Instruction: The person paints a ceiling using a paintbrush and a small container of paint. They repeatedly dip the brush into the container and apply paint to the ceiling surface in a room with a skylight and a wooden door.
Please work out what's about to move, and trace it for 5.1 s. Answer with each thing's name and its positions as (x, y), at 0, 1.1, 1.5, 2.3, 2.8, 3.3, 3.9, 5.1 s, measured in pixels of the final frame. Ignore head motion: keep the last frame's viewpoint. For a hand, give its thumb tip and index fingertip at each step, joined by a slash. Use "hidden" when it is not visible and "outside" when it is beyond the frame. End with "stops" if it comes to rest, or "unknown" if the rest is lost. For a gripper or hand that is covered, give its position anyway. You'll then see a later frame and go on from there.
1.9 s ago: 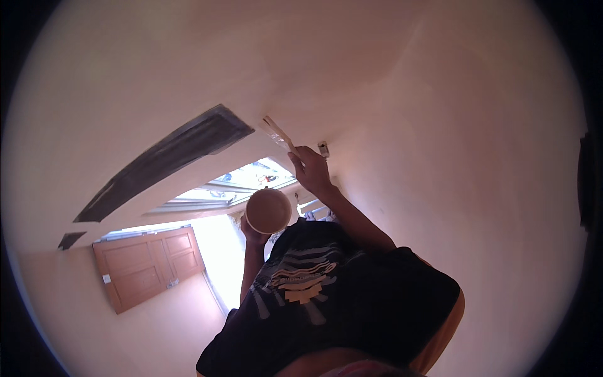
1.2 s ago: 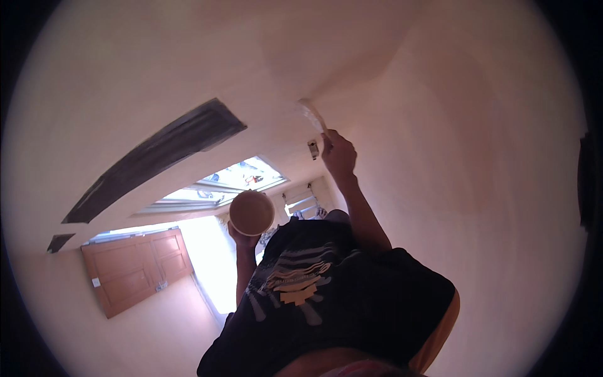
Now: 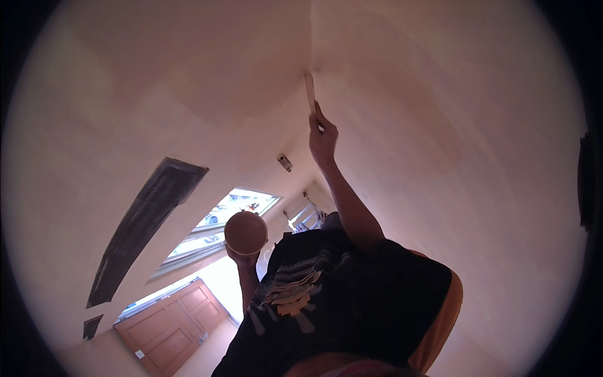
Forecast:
wide paintbrush: (311, 95) (300, 105) (311, 101) (307, 90) (288, 120) (305, 103) (268, 128) (230, 169)
small round paint container: (246, 234) (248, 227) (247, 227) (249, 226) (253, 224) (256, 225) (243, 246) (234, 258)
left hand: (259, 240)/(242, 217) (236, 231)/(244, 209) (253, 230)/(244, 207) (233, 231)/(243, 206) (236, 229)/(247, 205) (243, 226)/(250, 204) (230, 239)/(242, 217) (218, 253)/(234, 230)
right hand: (310, 115)/(315, 104) (302, 120)/(306, 109) (310, 117)/(314, 106) (306, 106)/(310, 97) (293, 140)/(294, 127) (305, 123)/(307, 111) (281, 141)/(278, 133) (244, 184)/(238, 172)

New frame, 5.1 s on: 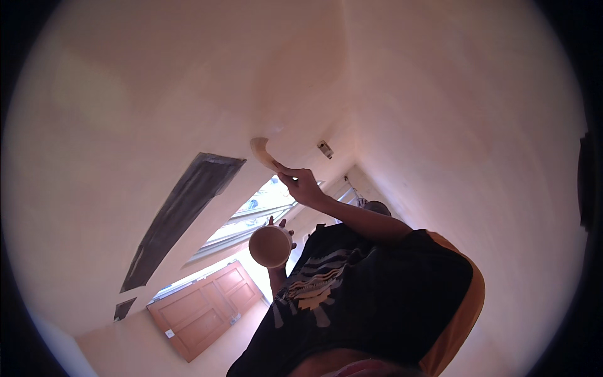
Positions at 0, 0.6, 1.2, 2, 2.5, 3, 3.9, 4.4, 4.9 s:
wide paintbrush: (269, 161) (329, 102) (292, 140) (276, 158) (274, 144) (318, 104) (329, 93) (292, 142) (348, 88)
left hand: (255, 241)/(272, 219) (255, 249)/(269, 227) (257, 240)/(271, 219) (259, 244)/(276, 220) (265, 253)/(274, 229) (265, 251)/(272, 229) (258, 242)/(270, 220) (259, 242)/(271, 218) unknown
right hand: (283, 175)/(277, 163) (331, 125)/(333, 113) (296, 159)/(295, 147) (291, 163)/(284, 156) (293, 143)/(285, 140) (331, 122)/(327, 112) (339, 108)/(336, 97) (304, 158)/(302, 148) (347, 108)/(350, 98)

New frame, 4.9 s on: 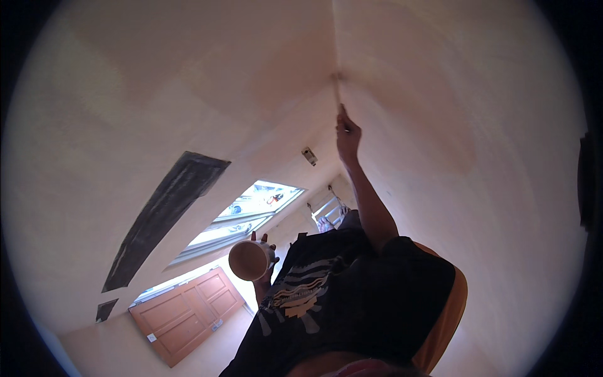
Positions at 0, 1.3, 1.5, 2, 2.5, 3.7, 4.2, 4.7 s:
wide paintbrush: (338, 97) (332, 102) (340, 99) (327, 101) (291, 137) (320, 104) (335, 95) (324, 78)
right hand: (336, 118)/(340, 108) (335, 120)/(336, 111) (332, 120)/(336, 110) (323, 126)/(325, 117) (303, 145)/(301, 135) (325, 122)/(327, 112) (341, 105)/(334, 115) (334, 91)/(328, 102)

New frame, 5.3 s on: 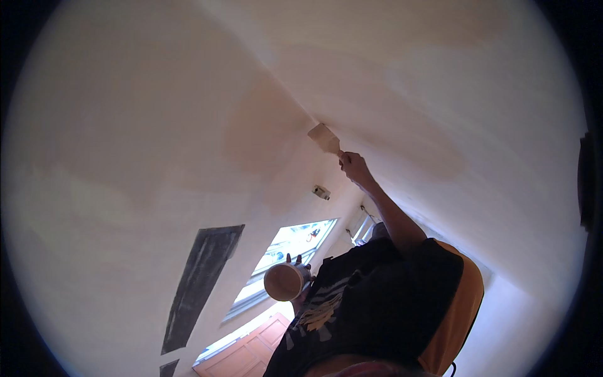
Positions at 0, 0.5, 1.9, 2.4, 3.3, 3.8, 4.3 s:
wide paintbrush: (329, 142) (313, 117) (277, 207) (214, 197) (270, 199) (95, 156) (267, 199)
small round paint container: hidden hidden (300, 294) (300, 294) (294, 285) (296, 277) (291, 279)
right hand: (340, 153)/(341, 164) (318, 120)/(326, 133) (282, 211)/(286, 218) (218, 196)/(227, 202) (280, 204)/(286, 213) (105, 158)/(116, 172) (276, 205)/(284, 213)

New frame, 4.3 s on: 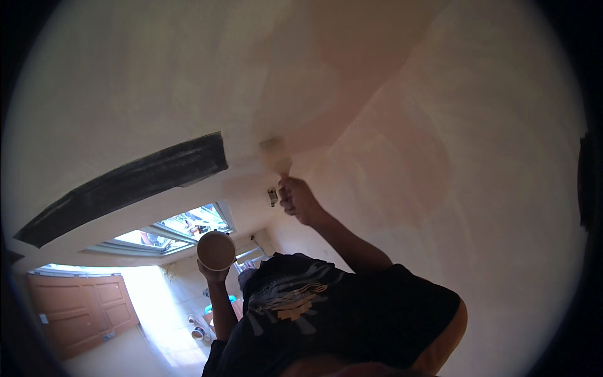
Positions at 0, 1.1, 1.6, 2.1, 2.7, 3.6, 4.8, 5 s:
wide paintbrush: (280, 163) (328, 95) (357, 67) (309, 92) (297, 126) (347, 83) (292, 158) (291, 151)
small round paint container: (216, 251) (209, 255) (214, 253) (211, 253) (212, 247) (218, 253) (208, 260) (207, 259)
left hand: (212, 256)/(210, 235) (224, 256)/(210, 235) (200, 257)/(210, 238) (205, 255)/(207, 236) (232, 255)/(214, 234) (235, 262)/(219, 240) (193, 260)/(209, 244) (194, 260)/(208, 244)
right hand: (283, 173)/(284, 184) (323, 121)/(328, 130) (339, 96)/(341, 106) (311, 116)/(316, 126) (310, 144)/(313, 148) (344, 109)/(345, 118) (290, 177)/(295, 182) (287, 169)/(292, 174)

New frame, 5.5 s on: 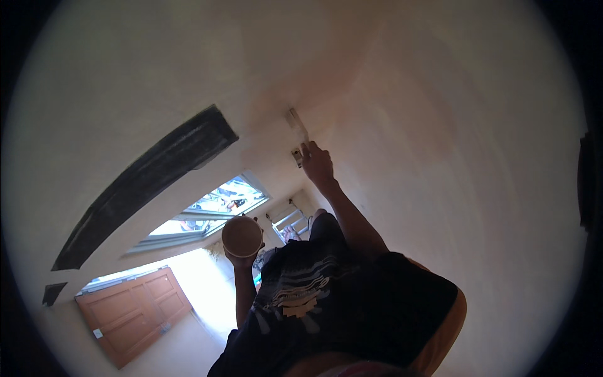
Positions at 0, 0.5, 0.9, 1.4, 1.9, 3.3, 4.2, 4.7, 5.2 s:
wide paintbrush: (301, 129) (264, 137) (322, 96) (291, 127) (281, 108) (262, 229) (261, 225) (272, 214) (274, 212)
small round paint container: (242, 237) (235, 241) (232, 238) (233, 242) (239, 234) (252, 229) (256, 229) (270, 223) (272, 216)
left hand: (233, 234)/(241, 217) (226, 244)/(236, 224) (227, 244)/(231, 222) (238, 244)/(236, 225) (225, 240)/(239, 219) (236, 236)/(233, 224) (230, 237)/(239, 216) (243, 227)/(258, 205) (246, 220)/(262, 206)
right hand: (304, 142)/(309, 145) (267, 149)/(268, 143) (331, 112)/(329, 105) (297, 145)/(294, 129) (288, 142)/(287, 124) (285, 227)/(279, 222) (273, 227)/(272, 223) (282, 216)/(275, 207) (285, 217)/(277, 206)

